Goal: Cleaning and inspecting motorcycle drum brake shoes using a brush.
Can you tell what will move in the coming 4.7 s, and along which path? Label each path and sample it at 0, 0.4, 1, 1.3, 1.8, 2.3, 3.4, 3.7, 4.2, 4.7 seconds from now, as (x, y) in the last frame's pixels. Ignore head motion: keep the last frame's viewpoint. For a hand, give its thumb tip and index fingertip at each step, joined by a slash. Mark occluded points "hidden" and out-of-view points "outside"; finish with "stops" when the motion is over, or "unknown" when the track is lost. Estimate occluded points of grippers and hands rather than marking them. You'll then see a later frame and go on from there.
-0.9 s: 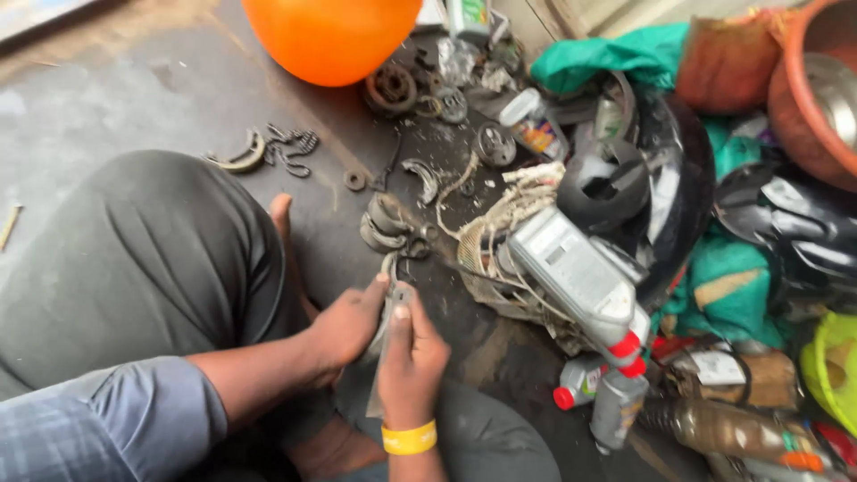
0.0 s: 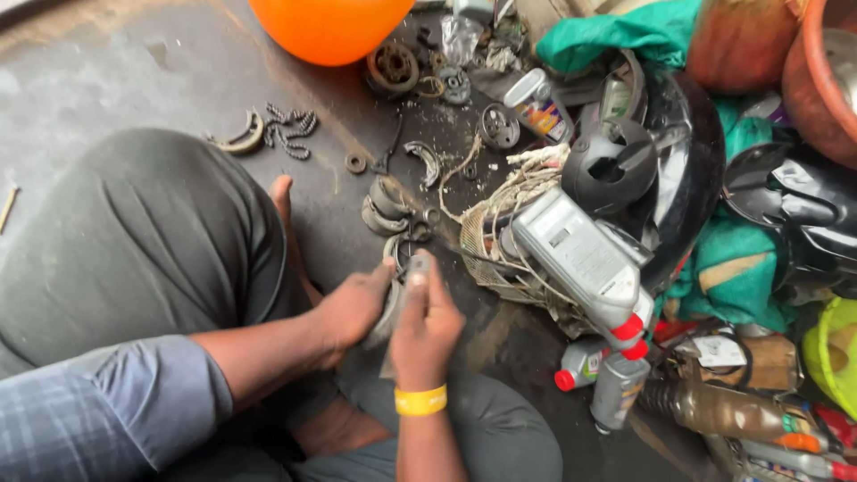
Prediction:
curved grey brake shoe: (386, 312) (380, 290) (383, 295) (388, 294) (426, 342) (421, 326) (393, 299) (389, 296) stops
grey piece of sandpaper: (415, 274) (387, 294) (400, 289) (419, 269) hidden hidden (434, 294) (446, 294) hidden hidden
left hand: (387, 261)/(411, 305) (381, 255)/(406, 292) (369, 253)/(393, 297) (375, 254)/(405, 289) (389, 265)/(407, 306) (405, 253)/(428, 306) (419, 261)/(387, 297) (415, 251)/(401, 296) (417, 254)/(395, 297) (413, 247)/(393, 292)
right hand: (411, 288)/(416, 260) (397, 296)/(404, 268) (404, 288)/(412, 263) (408, 288)/(414, 263) (430, 293)/(443, 289) unknown

